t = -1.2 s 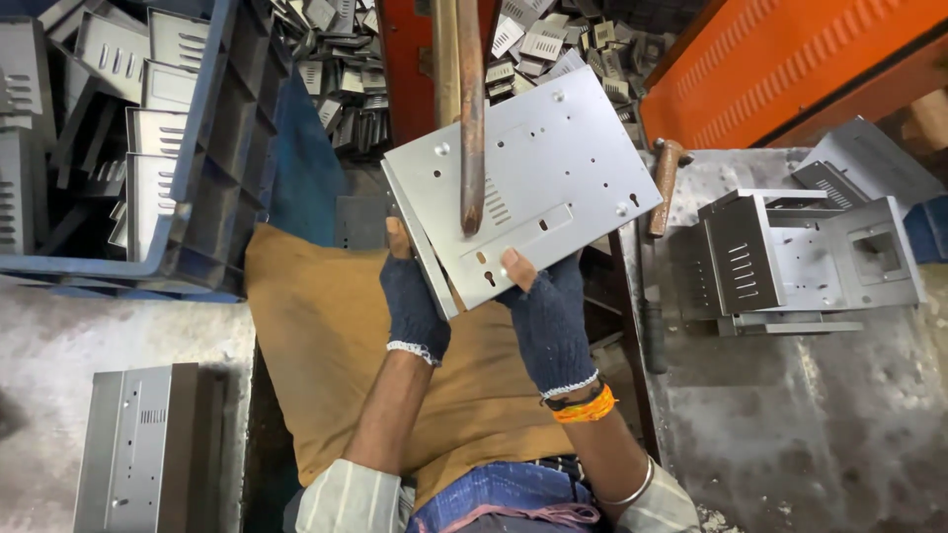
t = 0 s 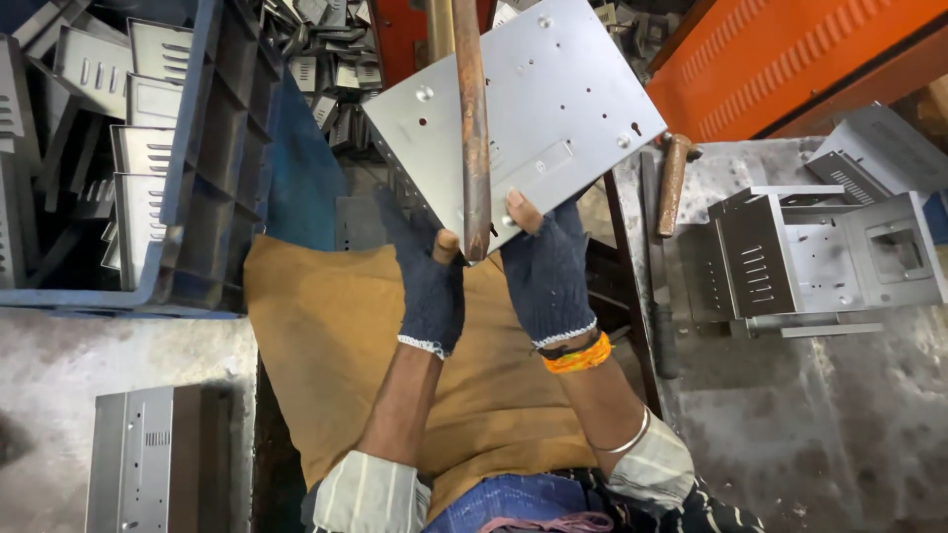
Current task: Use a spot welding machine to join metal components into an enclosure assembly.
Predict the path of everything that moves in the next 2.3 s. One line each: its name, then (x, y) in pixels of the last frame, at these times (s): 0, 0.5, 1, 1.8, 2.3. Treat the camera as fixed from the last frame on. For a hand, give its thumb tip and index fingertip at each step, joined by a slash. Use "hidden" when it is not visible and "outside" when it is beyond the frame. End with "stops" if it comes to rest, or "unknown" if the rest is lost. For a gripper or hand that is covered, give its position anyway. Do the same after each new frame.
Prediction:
grey sheet-metal enclosure with holes and vents: (515, 126) (514, 120) (512, 179) (540, 140) (532, 138)
left hand: (447, 240)/(384, 187) (443, 240)/(384, 185) (380, 253)/(374, 218) (434, 243)/(449, 217) (456, 258)/(454, 225)
right hand: (520, 201)/(526, 158) (511, 197)/(531, 150) (557, 240)/(548, 188) (573, 183)/(578, 146) (581, 169)/(571, 132)

